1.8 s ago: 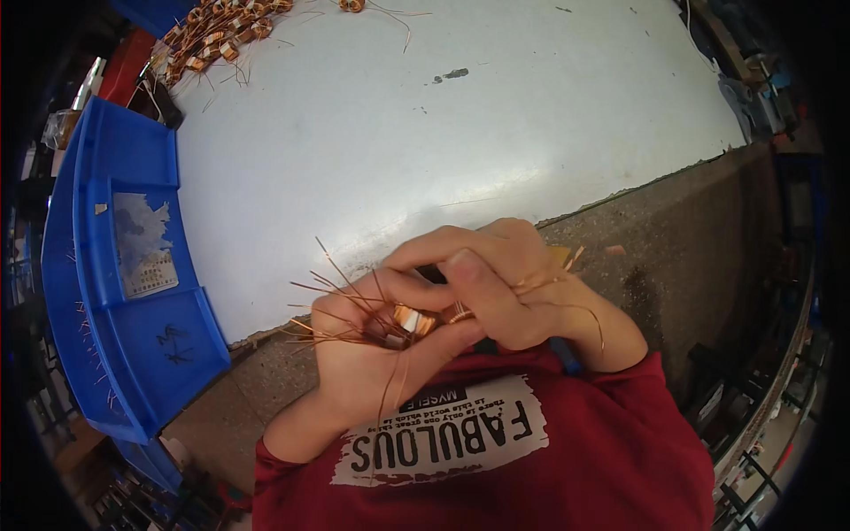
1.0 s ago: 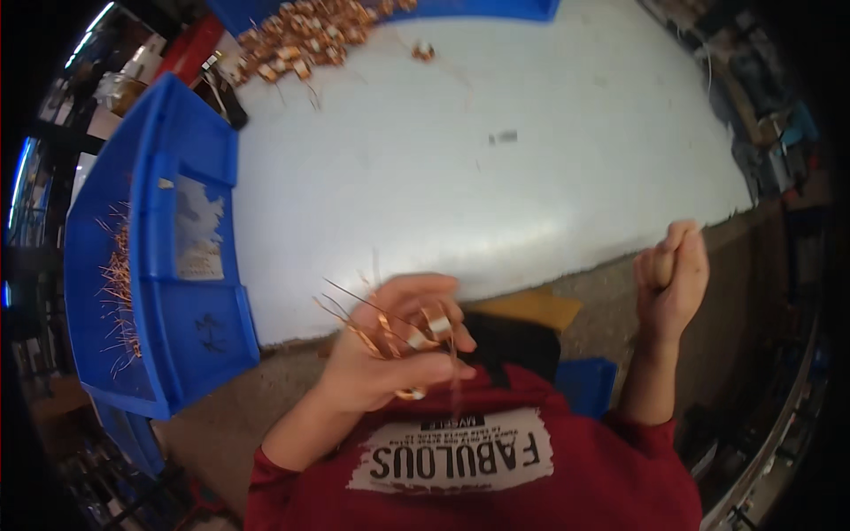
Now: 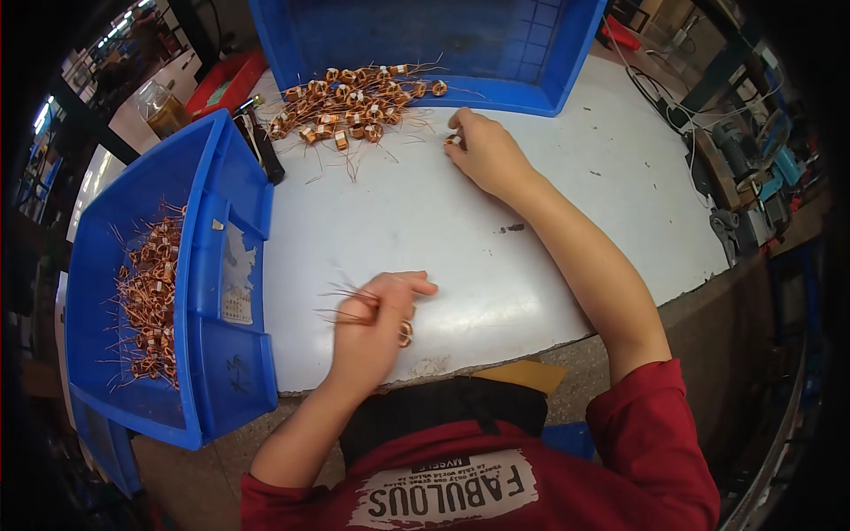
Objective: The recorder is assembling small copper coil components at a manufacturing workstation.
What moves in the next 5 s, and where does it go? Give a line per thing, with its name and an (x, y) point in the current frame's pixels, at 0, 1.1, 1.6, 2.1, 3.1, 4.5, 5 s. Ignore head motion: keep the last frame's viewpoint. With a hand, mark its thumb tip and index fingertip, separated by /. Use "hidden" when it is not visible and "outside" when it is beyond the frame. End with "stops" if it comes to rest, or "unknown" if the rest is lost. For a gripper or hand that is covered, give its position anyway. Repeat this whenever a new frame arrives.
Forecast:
bunch of copper coils: (398, 325) (425, 359) (437, 380) (447, 386) (452, 385) (503, 352) (467, 317)
copper coil with white band: (454, 141) (462, 338) (467, 357) (481, 371) (493, 377) (541, 340) (498, 283)
left hand: (416, 288)/(419, 307) (448, 341)/(455, 308) (457, 357)/(465, 325) (474, 366)/(479, 339) (496, 391)/(486, 365) (529, 335)/(530, 320) (492, 275)/(495, 271)
right hand: (453, 143)/(460, 127) (482, 365)/(487, 317) (470, 412)/(475, 289) (490, 392)/(518, 280) (478, 381)/(471, 315) (630, 300)/(621, 303) (607, 298)/(595, 294)

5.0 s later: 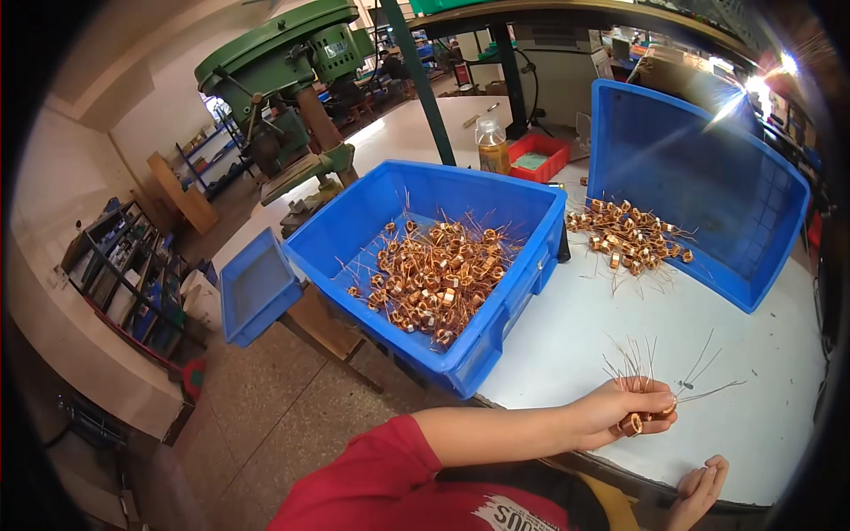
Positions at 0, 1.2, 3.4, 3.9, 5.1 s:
bunch of copper coils: (635, 418) (628, 399) hidden hidden hidden
copper coil with white band: (664, 406) (658, 388) hidden hidden hidden
copper coil with white band: hidden hidden hidden (703, 298) (643, 432)
left hand: (666, 397)/(667, 397) (657, 387)/(661, 376) unknown
right hand: (709, 470)/(704, 463) (704, 472)/(693, 473) (695, 468)/(689, 461) (703, 312)/(700, 308) (643, 436)/(648, 420)

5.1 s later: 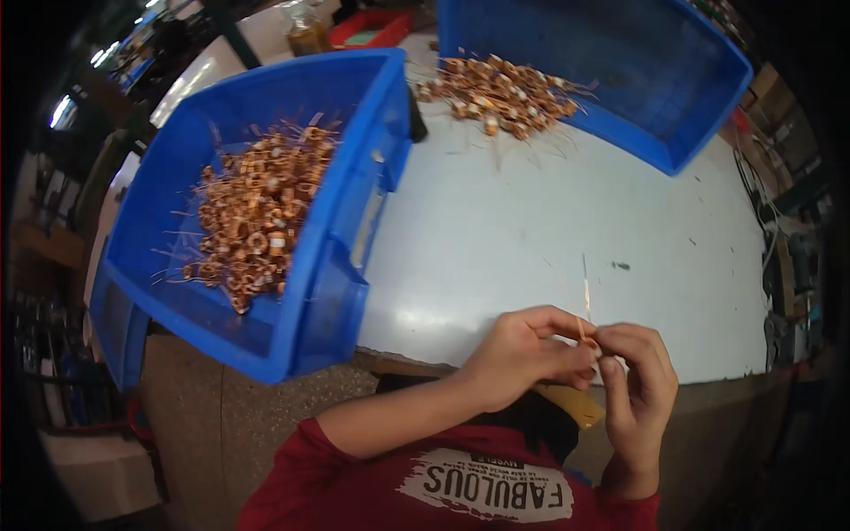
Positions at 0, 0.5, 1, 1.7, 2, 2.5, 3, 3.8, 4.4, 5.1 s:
copper coil with white band: (588, 349) (567, 373) (573, 376) (582, 384) (576, 378) (569, 409) (506, 410) hidden hidden (514, 344)
copper coil with white band: hidden hidden hidden hidden hidden hidden hidden (543, 131) (595, 157) (559, 340)
left hand: (580, 352)/(585, 328) (549, 371)/(569, 338) (570, 377)/(581, 348) (570, 389)/(579, 365) (572, 391)/(576, 368) (561, 424)/(561, 403) (508, 430)/(506, 400) (505, 362)/(514, 390) (500, 359)/(511, 385) (545, 341)/(554, 309)
right hand: (591, 355)/(593, 337) (551, 420)/(602, 304) (573, 421)/(624, 323) (576, 429)/(611, 292) (585, 400)/(597, 303) (597, 371)/(566, 378) (722, 276)/(704, 282) (572, 177)/(569, 152) (594, 162)/(592, 138) (581, 371)/(599, 315)

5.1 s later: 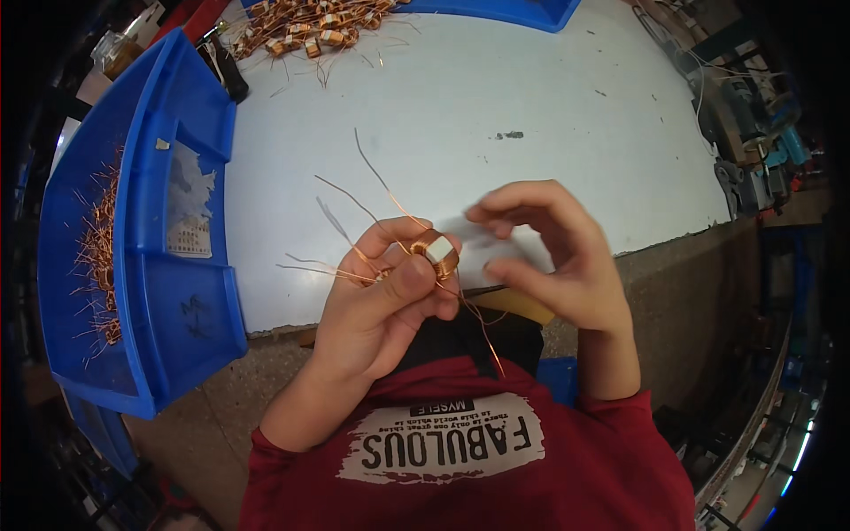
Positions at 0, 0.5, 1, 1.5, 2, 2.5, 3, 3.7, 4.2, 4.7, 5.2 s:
copper coil with white band: (386, 275) (413, 301) (423, 303) (427, 306) (418, 305) (430, 339) (401, 370) hidden hidden hidden hidden
copper coil with white band: (434, 254) (462, 304) (478, 298) (489, 304) (481, 298) (491, 339) (431, 367) hidden hidden hidden hidden
copper coil with white band: hidden hidden hidden hidden hidden hidden hidden (352, 6) (448, 250) (437, 257) (432, 291)
left hand: (420, 259)/(429, 214) (436, 315)/(451, 277) (469, 305)/(476, 265) (479, 317)/(483, 276) (484, 310)/(479, 283) (486, 356)/(473, 333) (461, 388)/(458, 368) (401, 249)/(423, 234) (421, 255)/(435, 225) (420, 264)/(433, 235) (412, 293)/(431, 252)
right hand: (493, 280)/(492, 203) (472, 376)/(469, 187) (508, 360)/(504, 198) (482, 369)/(478, 206) (486, 330)/(484, 222) (496, 299)/(475, 306) (649, 127)/(625, 140) (364, 29)/(358, 3) (443, 281)/(456, 237) (470, 296)/(473, 215) (452, 338)/(458, 186)

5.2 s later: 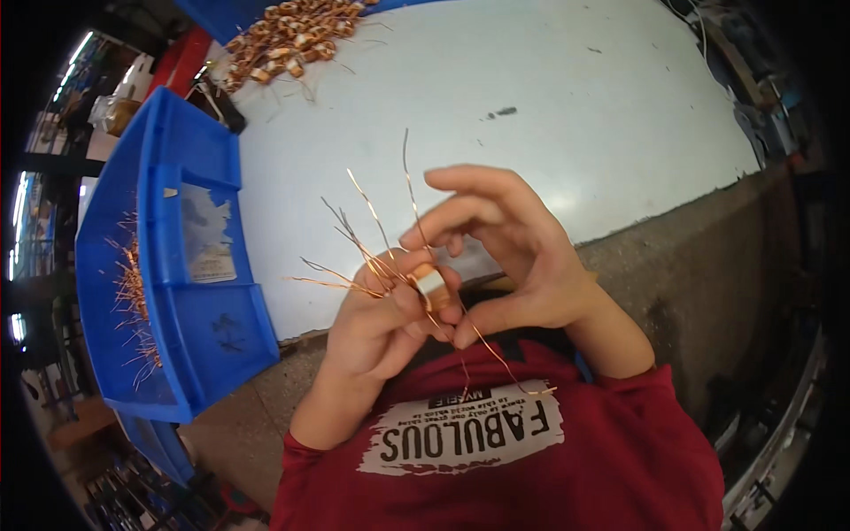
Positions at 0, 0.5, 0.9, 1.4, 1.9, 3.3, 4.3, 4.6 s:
copper coil with white band: (429, 285) (463, 269) (472, 283) (490, 286) (492, 309) hidden hidden hidden
left hand: (412, 290)/(427, 248) (444, 272)/(456, 239) (463, 293)/(471, 261) (484, 297)/(481, 275) (499, 318)/(495, 297) (450, 203)/(463, 186) (343, 223)/(350, 242) (396, 236)/(408, 240)
right hand: (457, 330)/(437, 181) (488, 320)/(478, 166) (482, 359)/(447, 196) (481, 317)/(462, 225) (495, 262)/(469, 274) (637, 162)/(626, 192) (390, 2)/outside outside

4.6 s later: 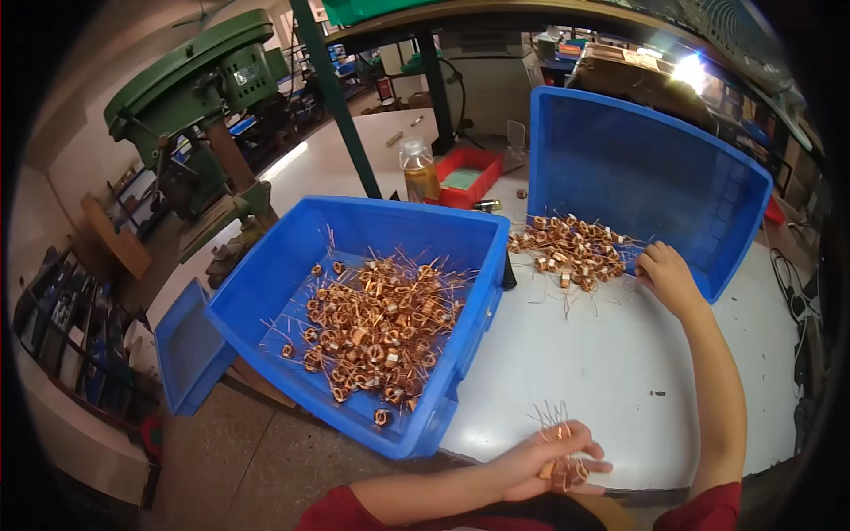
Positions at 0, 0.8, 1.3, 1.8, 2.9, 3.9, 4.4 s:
copper coil with white band: (640, 268) (676, 266) (659, 402) (642, 432) (642, 451) (652, 469) hidden
left hand: (583, 432)/(583, 437) (560, 368)/(554, 385) (592, 396)/(608, 402) (602, 432)/(617, 427) (599, 471)/(609, 457) (602, 491)/(610, 475) (599, 504)/(607, 480)
right hand: (643, 271)/(642, 264) (669, 248)/(672, 258) (653, 400)/(657, 393) (617, 442)/(626, 428) (601, 490)/(653, 408) (606, 508)/(654, 412) (609, 485)/(595, 456)

